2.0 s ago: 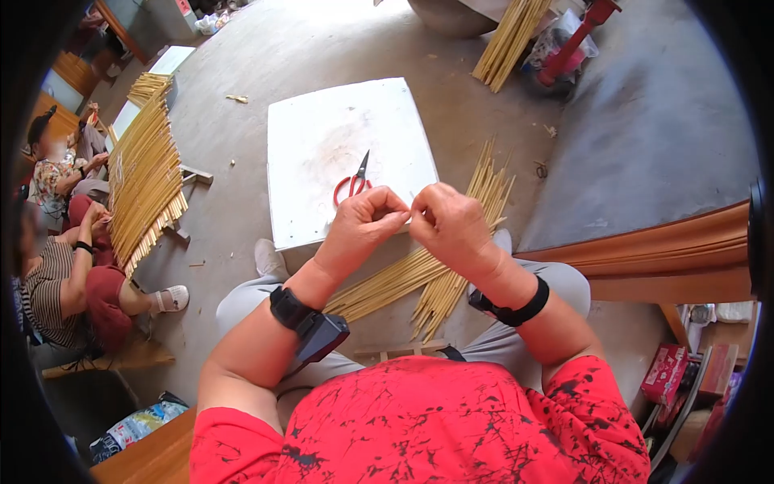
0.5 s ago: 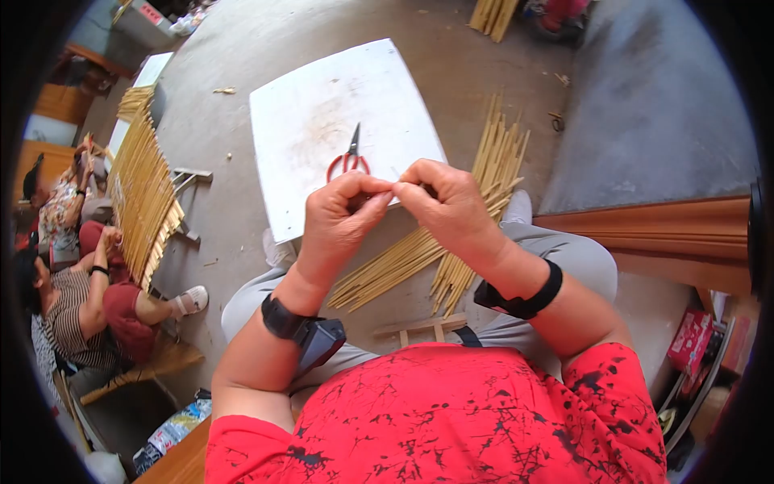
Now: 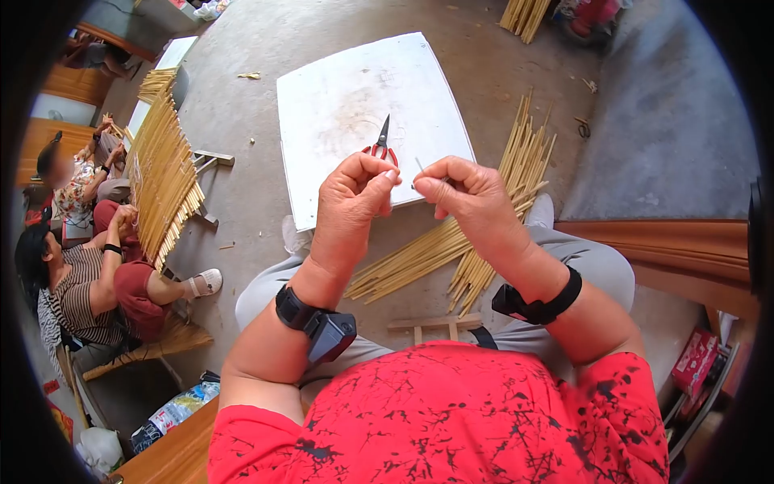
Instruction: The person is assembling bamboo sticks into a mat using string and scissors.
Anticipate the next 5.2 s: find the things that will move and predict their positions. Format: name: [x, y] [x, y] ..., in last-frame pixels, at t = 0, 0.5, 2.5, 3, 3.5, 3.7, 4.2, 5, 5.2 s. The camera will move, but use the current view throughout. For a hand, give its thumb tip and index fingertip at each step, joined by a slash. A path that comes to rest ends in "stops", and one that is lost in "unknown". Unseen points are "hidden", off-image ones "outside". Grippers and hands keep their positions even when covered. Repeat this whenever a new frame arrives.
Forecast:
metal sewing needle: [420, 166] [402, 177] [400, 189] stops
thin white string: [398, 177] [396, 190] stops
right hand: [421, 177]/[421, 182] [410, 194]/[409, 186] [405, 205]/[409, 194] stops

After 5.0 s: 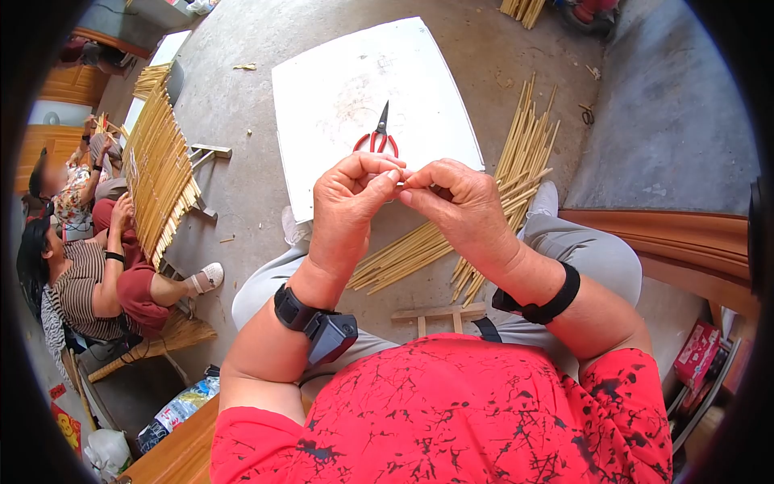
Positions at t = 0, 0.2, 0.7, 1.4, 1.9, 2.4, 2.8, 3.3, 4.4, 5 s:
thin white string: [400, 184] [402, 182] [404, 174] [407, 176] stops
left hand: [391, 168]/[398, 167] [393, 167]/[400, 166] [395, 166]/[398, 162] [411, 183]/[408, 176] [403, 175]/[408, 176] [408, 178]/[409, 176] [404, 174]/[401, 169] [406, 178]/[403, 172] [409, 177]/[408, 174] [404, 173]/[404, 173]
right hand: [407, 193]/[414, 183] [407, 190]/[416, 182] [419, 176]/[420, 167] [424, 180]/[432, 177] [421, 175]/[426, 167] [424, 174]/[430, 170] [420, 175]/[416, 172] [421, 173]/[420, 172] [424, 168]/[422, 175] [420, 173]/[417, 170]

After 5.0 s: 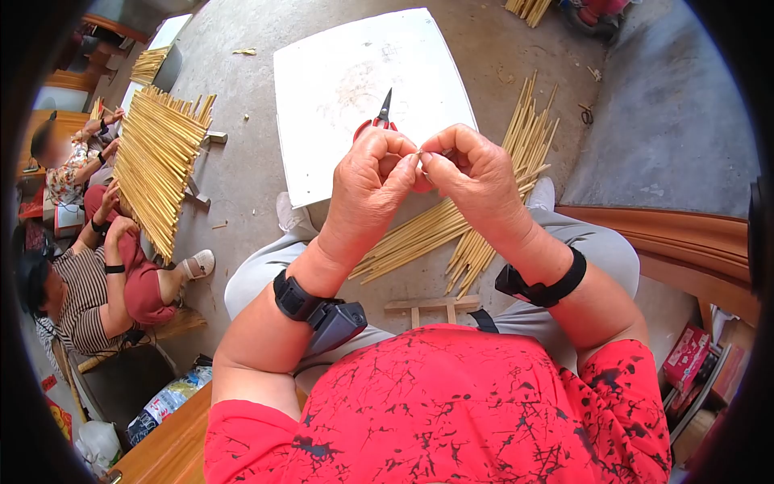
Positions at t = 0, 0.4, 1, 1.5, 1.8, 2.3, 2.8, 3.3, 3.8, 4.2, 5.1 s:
metal sewing needle: [418, 154] [422, 158] hidden hidden hidden hidden hidden [412, 156] [411, 155] [408, 160] [402, 171]
thin white string: [420, 161] [423, 164] [422, 164] [422, 167] [421, 163] [418, 162] [414, 160] [411, 159] [414, 161] [416, 165] [406, 168]
left hand: [413, 155]/[413, 155] [417, 160]/[415, 160] [416, 157]/[418, 158] [414, 155]/[416, 156] [415, 155]/[417, 157] [418, 166]/[417, 161] [416, 162]/[424, 161] [410, 159]/[419, 161] [411, 159]/[419, 161] [411, 159]/[419, 162] [414, 171]/[410, 170]
right hand: [429, 156]/[426, 152] [436, 158]/[432, 162] [437, 158]/[432, 159] [431, 156]/[429, 149] [432, 155]/[437, 150] [431, 156]/[444, 157] [427, 157]/[434, 156] [426, 158]/[425, 156] [424, 154]/[425, 151] [424, 152]/[426, 151] [423, 163]/[435, 159]

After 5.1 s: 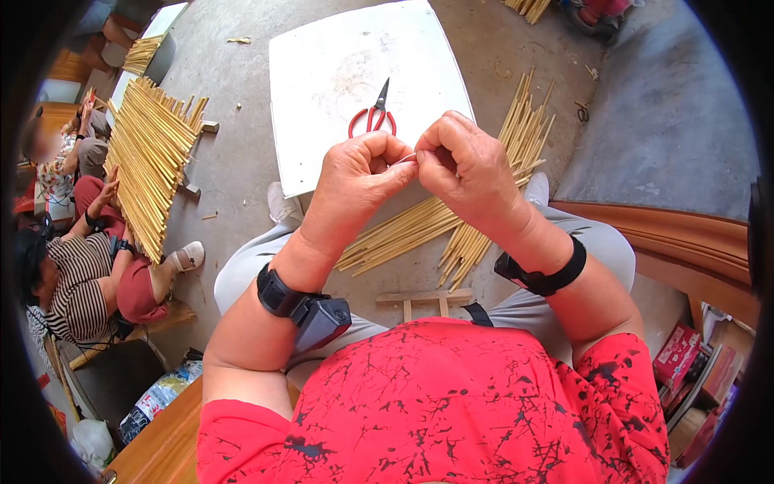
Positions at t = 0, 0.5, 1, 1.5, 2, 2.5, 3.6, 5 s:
metal sewing needle: [404, 160] [406, 152] [409, 145] [403, 146] [408, 143] [416, 139] [462, 83] [408, 148]
thin white string: [408, 157] [423, 148] [399, 174] [386, 183] [391, 177] [401, 141] [405, 163] [403, 183]
left hand: [416, 160]/[412, 159] [413, 152]/[412, 156] [412, 152]/[412, 154] [411, 150]/[409, 152] [412, 149]/[412, 137] [393, 139]/[411, 134] [404, 150]/[405, 153] [404, 160]/[408, 163]
right hand: [426, 153]/[438, 148] [437, 142]/[433, 145] [423, 140]/[412, 140] [416, 155]/[410, 157] [420, 155]/[427, 154] [437, 149]/[440, 144] [465, 105]/[470, 106] [425, 154]/[432, 153]

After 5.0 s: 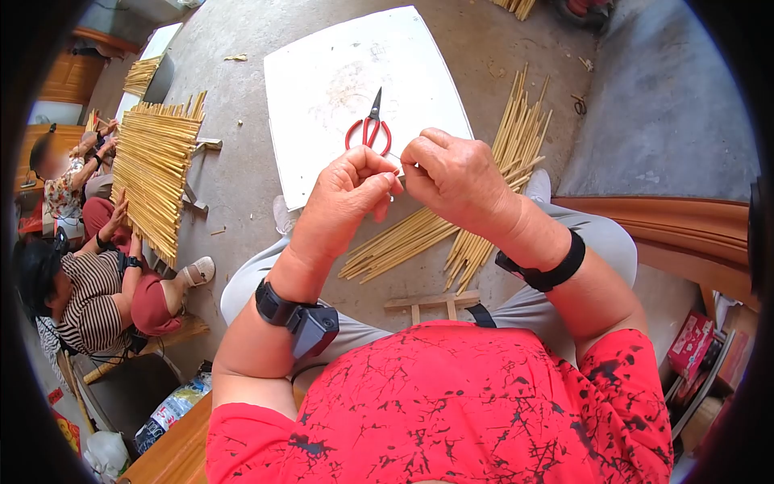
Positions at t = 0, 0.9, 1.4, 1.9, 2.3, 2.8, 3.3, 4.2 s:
metal sewing needle: [394, 157] [386, 164] [404, 156] [411, 141] [398, 160] [404, 155] [411, 151] [394, 157]
thin white string: [392, 191] [384, 192] [382, 193] [394, 174] [403, 180] [396, 186] [383, 193] [396, 175]
left hand: [391, 169]/[396, 171] [383, 171]/[383, 175] [385, 168]/[378, 171] [385, 175]/[386, 162] [401, 172]/[409, 143] [397, 165]/[395, 170] [377, 161]/[379, 163] [393, 174]/[393, 169]
right hand: [411, 162]/[418, 160] [396, 166]/[402, 164] [418, 152]/[427, 150] [428, 146]/[437, 145] [416, 159]/[426, 158] [418, 156]/[421, 158] [405, 154]/[396, 147] [402, 161]/[417, 165]

